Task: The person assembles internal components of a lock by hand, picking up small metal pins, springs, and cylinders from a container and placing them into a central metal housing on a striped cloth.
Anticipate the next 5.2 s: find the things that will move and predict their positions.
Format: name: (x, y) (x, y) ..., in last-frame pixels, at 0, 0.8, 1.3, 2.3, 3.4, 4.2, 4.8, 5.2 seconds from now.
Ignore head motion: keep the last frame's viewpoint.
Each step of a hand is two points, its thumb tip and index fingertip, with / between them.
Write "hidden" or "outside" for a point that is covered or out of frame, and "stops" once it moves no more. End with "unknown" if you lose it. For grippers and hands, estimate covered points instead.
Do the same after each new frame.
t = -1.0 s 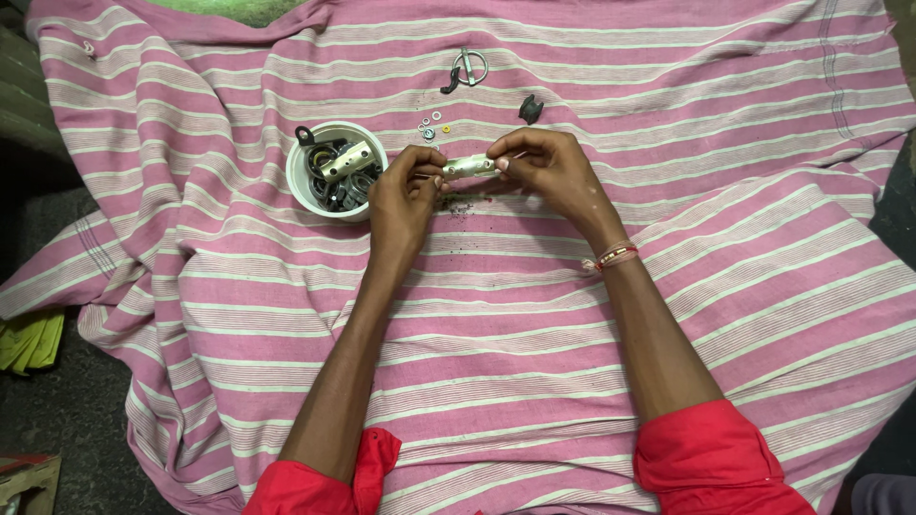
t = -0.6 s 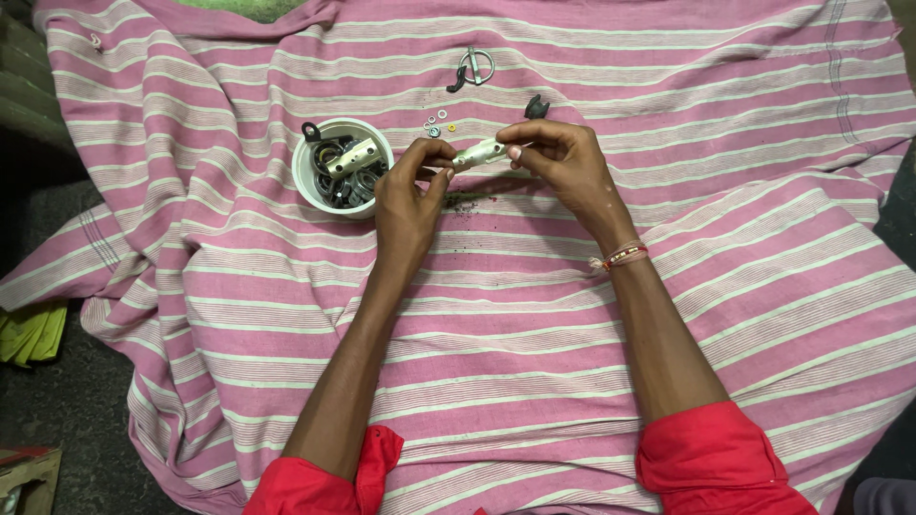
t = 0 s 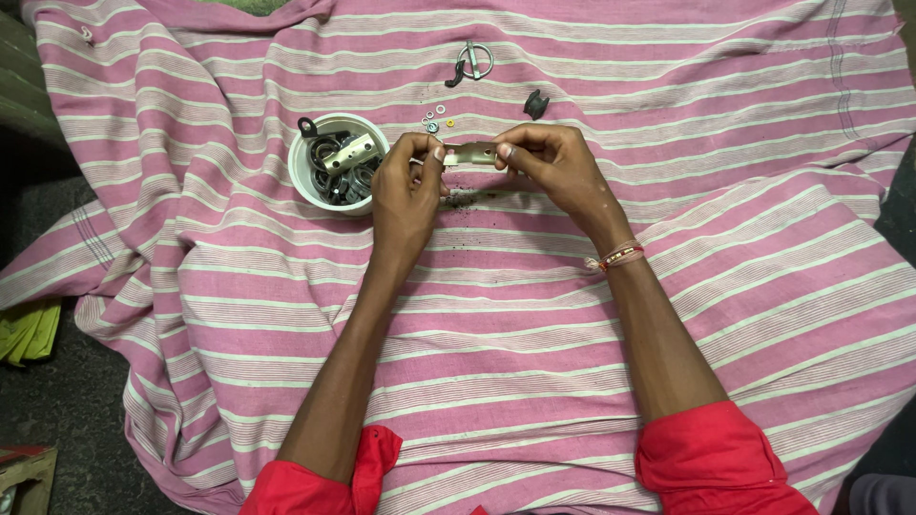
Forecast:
curved silver metal plate with holes: (469, 156) (342, 127) (323, 172) stops
silver ring linchpin: (474, 60) (474, 60) (474, 60) (474, 60) (475, 51) (488, 97) (481, 151) (475, 154)
left hand: (440, 149)/(442, 151) (311, 117)/(316, 128) (289, 132)/(286, 129) (451, 156)/(449, 151) (471, 161)/(461, 161) (466, 162)/(462, 162) (461, 166)/(452, 146) (456, 163)/(457, 156)
right hand: (501, 152)/(492, 151) (507, 137)/(495, 144) (506, 140)/(495, 145) (571, 92)/(564, 93) (481, 70)/(485, 64) (496, 112)/(501, 112) (494, 140)/(490, 150) (471, 157)/(482, 151)

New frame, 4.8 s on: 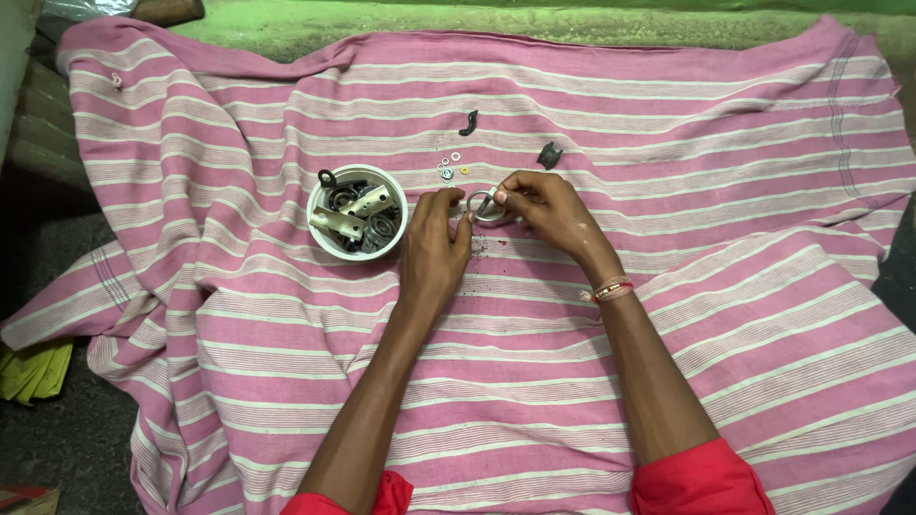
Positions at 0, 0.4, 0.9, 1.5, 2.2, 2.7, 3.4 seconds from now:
right hand: (499, 194)/(495, 203) (477, 210)/(488, 203) (477, 211)/(495, 205) (481, 206)/(499, 199) (477, 203)/(483, 193) (488, 200)/(483, 174) (495, 195)/(489, 182)

